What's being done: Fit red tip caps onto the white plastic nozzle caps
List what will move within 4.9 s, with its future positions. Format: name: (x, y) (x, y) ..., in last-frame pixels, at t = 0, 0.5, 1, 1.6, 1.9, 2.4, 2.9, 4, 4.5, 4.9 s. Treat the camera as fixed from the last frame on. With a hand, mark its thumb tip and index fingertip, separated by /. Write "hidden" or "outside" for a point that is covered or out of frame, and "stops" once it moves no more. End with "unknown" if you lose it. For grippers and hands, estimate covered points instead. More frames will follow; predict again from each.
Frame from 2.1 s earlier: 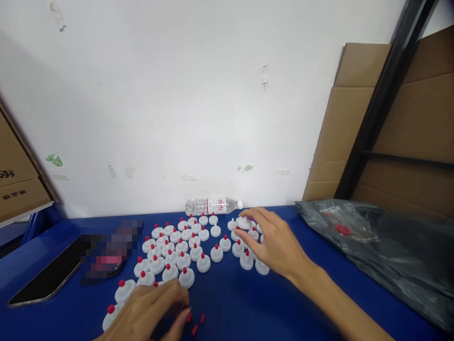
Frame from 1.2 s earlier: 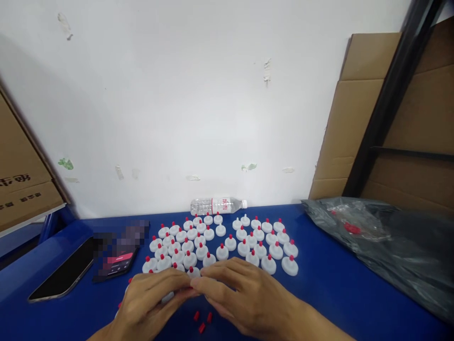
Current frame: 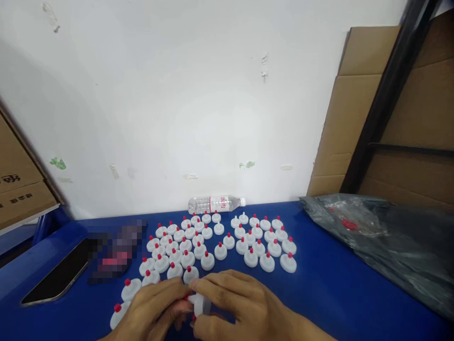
white nozzle cap: (199, 304) (210, 287) (247, 219) (249, 223) (249, 224) hidden hidden hidden hidden hidden
white nozzle cap: (243, 219) (243, 219) hidden hidden hidden hidden hidden (242, 215) (217, 254) (200, 279)
red tip cap: (187, 297) (196, 285) (248, 211) (249, 218) (247, 219) hidden hidden hidden hidden hidden
red tip cap: (194, 319) (194, 319) hidden hidden hidden hidden (194, 308) (187, 286) (184, 276) (185, 284)
left hand: (186, 301)/(184, 322) (186, 296)/(196, 283) (189, 308)/(204, 315) (187, 316)/(208, 317) (188, 315)/(207, 321) (189, 313)/(197, 329) (190, 306)/(196, 311) (190, 299)/(201, 300) (179, 281)/(186, 283) (180, 289)/(185, 290)
right hand: (203, 314)/(197, 324) (211, 296)/(202, 296) (249, 226)/(241, 215) (247, 232)/(241, 224) (246, 233)/(241, 229) (248, 231)/(241, 223) (246, 217)/(241, 217) (245, 213)/(239, 214) (219, 255)/(208, 246) (202, 284)/(187, 264)

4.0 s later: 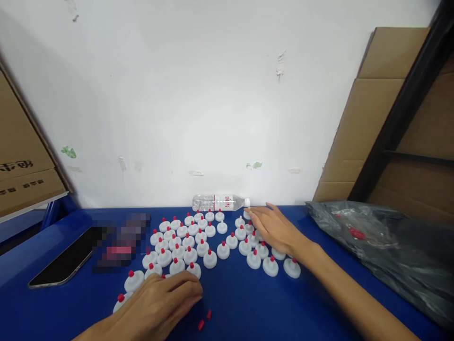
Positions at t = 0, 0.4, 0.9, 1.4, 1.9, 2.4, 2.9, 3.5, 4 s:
white nozzle cap: (248, 215) (222, 252) (205, 276) (204, 282) (198, 282) (219, 251) (252, 216) (249, 222) hidden
red tip cap: (191, 283) (189, 272) (189, 281) (190, 283) (184, 282) (209, 246) (251, 208) hidden hidden
left hand: (193, 295)/(202, 297) (183, 277)/(190, 279) (184, 285)/(189, 286) (186, 287)/(189, 287) (178, 284)/(187, 296) (191, 293)/(186, 314) (200, 334)/(214, 298) (207, 324)/(212, 317) (205, 320)/(209, 320)
right hand: (251, 214)/(243, 214) (224, 254)/(213, 244) (206, 282)/(193, 261) (203, 288)/(191, 269) (211, 285)/(183, 292) (218, 254)/(215, 253) (253, 212)/(250, 222) (249, 217)/(246, 226) (240, 222)/(236, 222)

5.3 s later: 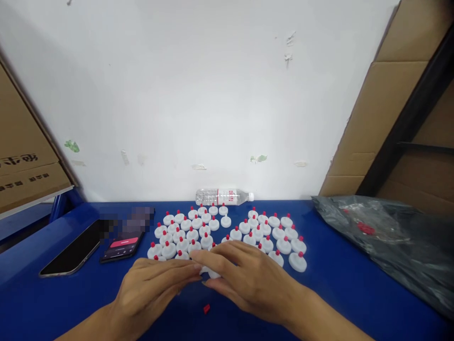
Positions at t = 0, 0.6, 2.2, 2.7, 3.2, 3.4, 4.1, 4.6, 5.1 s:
white nozzle cap: (210, 272) (205, 274) (244, 210) hidden hidden hidden hidden hidden hidden
white nozzle cap: (226, 222) (226, 222) (226, 222) (224, 221) (229, 216) (208, 251) (209, 267) (205, 267) (204, 279)
red tip cap: hidden (194, 271) (242, 203) hidden hidden hidden hidden hidden hidden
red tip cap: (206, 308) (206, 308) hidden hidden hidden hidden hidden (190, 267) (190, 278)
right hand: (206, 286)/(192, 258) (202, 291)/(198, 279) (240, 219)/(236, 208) (226, 227)/(221, 220) (222, 223)/(224, 213) (214, 262)/(205, 263) (207, 272)/(198, 263) (200, 288)/(196, 271) (203, 297)/(201, 298)

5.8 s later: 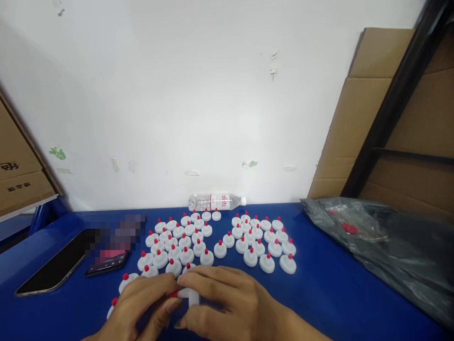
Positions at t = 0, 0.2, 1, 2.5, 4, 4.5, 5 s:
white nozzle cap: (190, 296) (190, 308) hidden hidden hidden hidden hidden
bunch of red-tipped white caps: (174, 250) (174, 250) (174, 250) (180, 249) (178, 257) stops
bunch of red-tipped white caps: (262, 242) (262, 242) (262, 242) (244, 250) stops
left hand: (172, 304)/(176, 289) (174, 296)/(181, 310) (164, 284)/(189, 273) (181, 265)/(186, 240) (159, 226)/(171, 212) (161, 222)/(177, 212) (156, 222)/(159, 230)
right hand: (186, 314)/(183, 318) (180, 312)/(180, 320) (218, 263)/(228, 264) (247, 210)/(242, 225) (254, 205)/(241, 205) (250, 205)/(234, 207) (271, 196)/(269, 210)

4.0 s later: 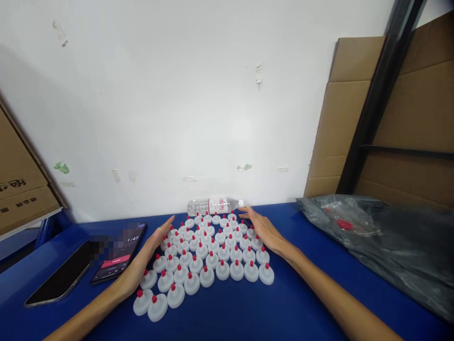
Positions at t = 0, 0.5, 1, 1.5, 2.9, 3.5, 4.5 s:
left hand: (158, 232)/(170, 219) (160, 228)/(176, 218) (156, 229)/(158, 236) (161, 237)/(144, 247) unknown
right hand: (248, 207)/(238, 208) (244, 207)/(230, 211) (265, 198)/(264, 211) (263, 203)/(266, 210) (254, 219)/(256, 211) stops

